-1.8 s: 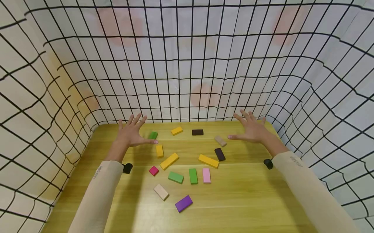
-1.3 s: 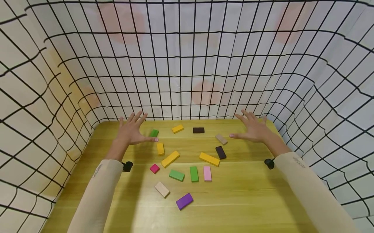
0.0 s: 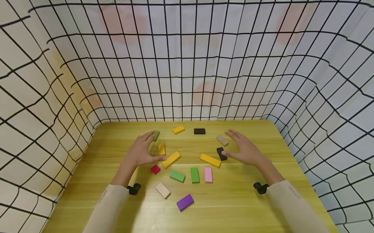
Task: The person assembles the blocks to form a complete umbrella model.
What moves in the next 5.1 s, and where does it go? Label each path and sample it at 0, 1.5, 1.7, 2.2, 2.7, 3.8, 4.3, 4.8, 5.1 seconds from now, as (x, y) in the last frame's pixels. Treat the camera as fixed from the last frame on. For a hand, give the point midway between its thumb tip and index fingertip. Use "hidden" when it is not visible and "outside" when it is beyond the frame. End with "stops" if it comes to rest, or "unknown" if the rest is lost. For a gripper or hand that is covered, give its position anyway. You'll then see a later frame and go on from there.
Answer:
light green rectangular block: (178, 176) (178, 176) (178, 176) (178, 177) (178, 179) (180, 184) stops
green rectangular block: (195, 175) (195, 175) (195, 175) (195, 175) (194, 172) (192, 160) (191, 158) stops
left hand: (165, 145) (184, 172) (184, 175) (183, 177) (183, 178) (183, 182) (183, 184) stops
right hand: (226, 142) (199, 172) (197, 173) (195, 175) (194, 172) (193, 160) stops

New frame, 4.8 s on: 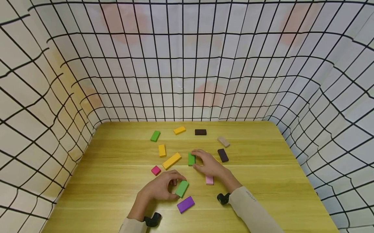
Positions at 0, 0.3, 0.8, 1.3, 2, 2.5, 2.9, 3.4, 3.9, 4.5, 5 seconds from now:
light green rectangular block: (182, 188) (182, 188) (183, 181) (187, 172) (188, 171) (191, 170) stops
left hand: (185, 188) (186, 187) (186, 182) (191, 173) (192, 171) (193, 171) (194, 170) (194, 166) stops
right hand: (194, 158) (194, 158) (195, 158) (194, 157) (194, 156) (195, 155) (194, 155) (194, 155) (195, 155) (198, 154) (206, 161)

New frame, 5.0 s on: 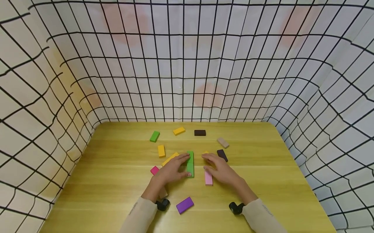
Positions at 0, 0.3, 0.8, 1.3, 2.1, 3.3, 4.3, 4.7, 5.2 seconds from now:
pink rectangular block: (209, 178) (209, 178) (209, 177) (206, 178) (197, 183) (191, 184) stops
right hand: (205, 161) (207, 169) (210, 177) (207, 178) (199, 184) (194, 186) (194, 184) stops

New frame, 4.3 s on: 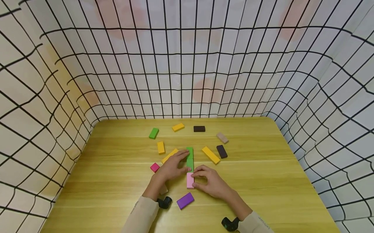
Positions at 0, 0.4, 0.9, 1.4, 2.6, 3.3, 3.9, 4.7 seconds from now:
long yellow block: (210, 155) (210, 155) (210, 155) (210, 155) (205, 150) (197, 144) stops
right hand: (194, 180) (194, 179) (195, 177) (204, 164) (206, 148) (198, 143) stops

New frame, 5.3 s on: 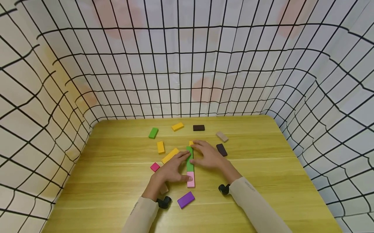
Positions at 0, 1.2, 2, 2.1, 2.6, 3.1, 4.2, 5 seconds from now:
small green block: (153, 133) (153, 133) (153, 133) (153, 133) (153, 133) (153, 133) (153, 134) (169, 136)
left hand: (194, 165) (195, 165) (195, 164) (194, 162) (180, 148) (160, 134) (157, 134) (172, 137)
right hand: (193, 152) (192, 161) unknown

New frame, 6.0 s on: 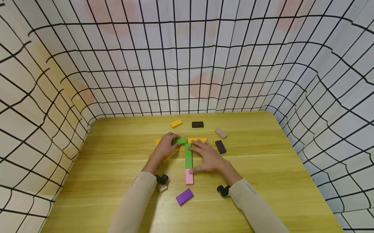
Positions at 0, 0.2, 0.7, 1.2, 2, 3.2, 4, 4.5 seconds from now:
long yellow block: (172, 155) (172, 155) (172, 155) (172, 155) (172, 155) (172, 155) (172, 150) (176, 144)
left hand: (184, 140) (185, 140) (185, 140) (185, 140) (189, 154) (186, 150) (178, 149) (183, 143)

